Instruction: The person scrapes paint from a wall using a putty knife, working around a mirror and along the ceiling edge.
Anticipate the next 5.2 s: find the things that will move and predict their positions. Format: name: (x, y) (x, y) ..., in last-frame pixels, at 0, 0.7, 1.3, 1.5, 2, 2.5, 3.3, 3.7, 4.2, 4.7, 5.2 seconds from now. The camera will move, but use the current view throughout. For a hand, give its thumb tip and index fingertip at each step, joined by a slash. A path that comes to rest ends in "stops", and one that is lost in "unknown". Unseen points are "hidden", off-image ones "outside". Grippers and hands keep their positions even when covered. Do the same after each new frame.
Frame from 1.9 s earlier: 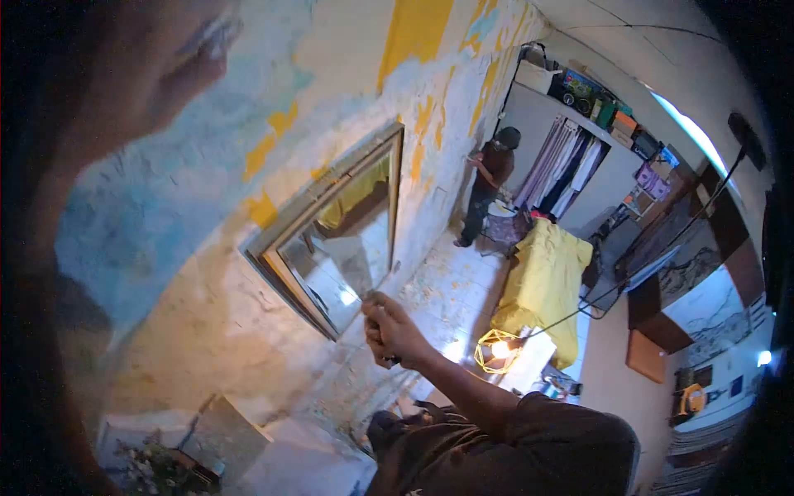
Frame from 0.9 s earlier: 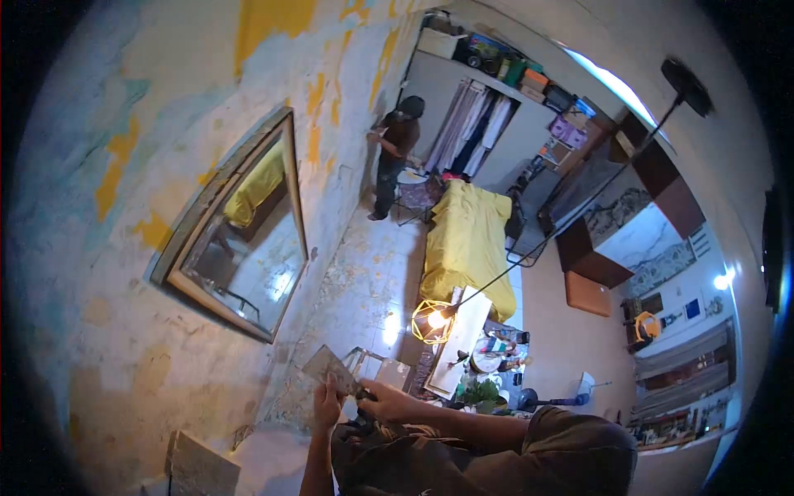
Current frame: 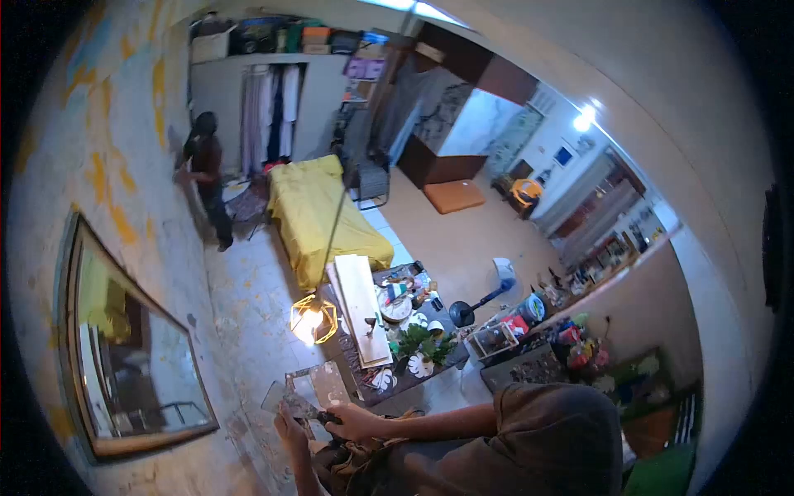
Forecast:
metal putty knife with dark handle: (301, 408) (222, 401) (180, 409) (161, 393) (47, 350) hidden (41, 242) (35, 217) (34, 213) (36, 224) (36, 224)
left hand: (283, 407)/(282, 404) (225, 401)/(235, 413) (164, 415)/(174, 423) (144, 454)/(150, 463) unknown
right hand: (327, 426)/(328, 418) (256, 416)/(259, 420) (211, 414)/(216, 425) (183, 400)/(193, 414) (68, 374)/(77, 392) (43, 353)/(49, 366) (53, 289)/(48, 244) (43, 264)/(42, 230) (43, 257)/(41, 228) (46, 260)/(44, 232) (47, 260)/(44, 235)

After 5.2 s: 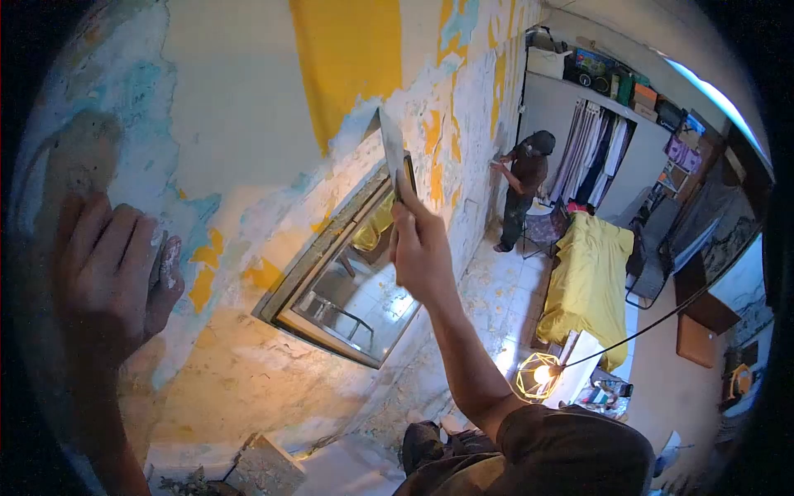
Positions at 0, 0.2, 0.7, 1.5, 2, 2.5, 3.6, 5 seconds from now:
metal putty knife with dark handle: (397, 165) (401, 151) (400, 159) (391, 154) (400, 151) (391, 171) (378, 190) (363, 205)
right hand: (399, 206)/(399, 178) (402, 201)/(402, 173) (399, 202)/(399, 174) (387, 198)/(395, 170) (395, 200)/(401, 169) (389, 214)/(396, 179) (380, 239)/(390, 195) (369, 261)/(380, 207)

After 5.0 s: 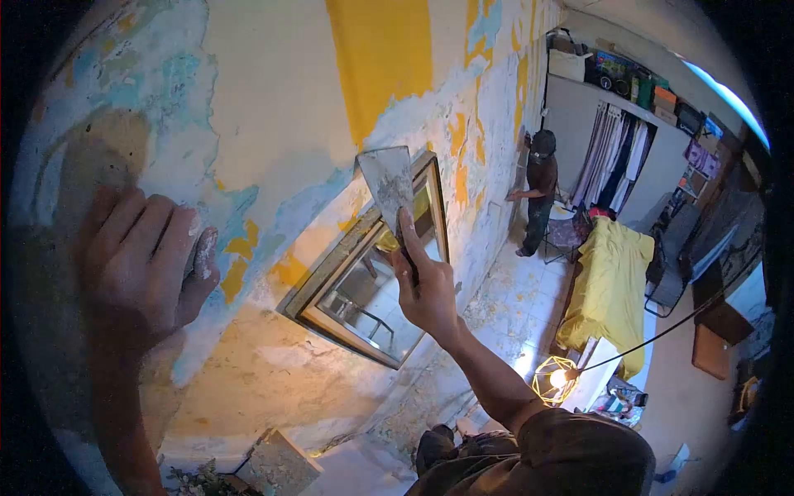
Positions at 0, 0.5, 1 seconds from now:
metal putty knife with dark handle: (395, 202) (394, 180) (390, 205)

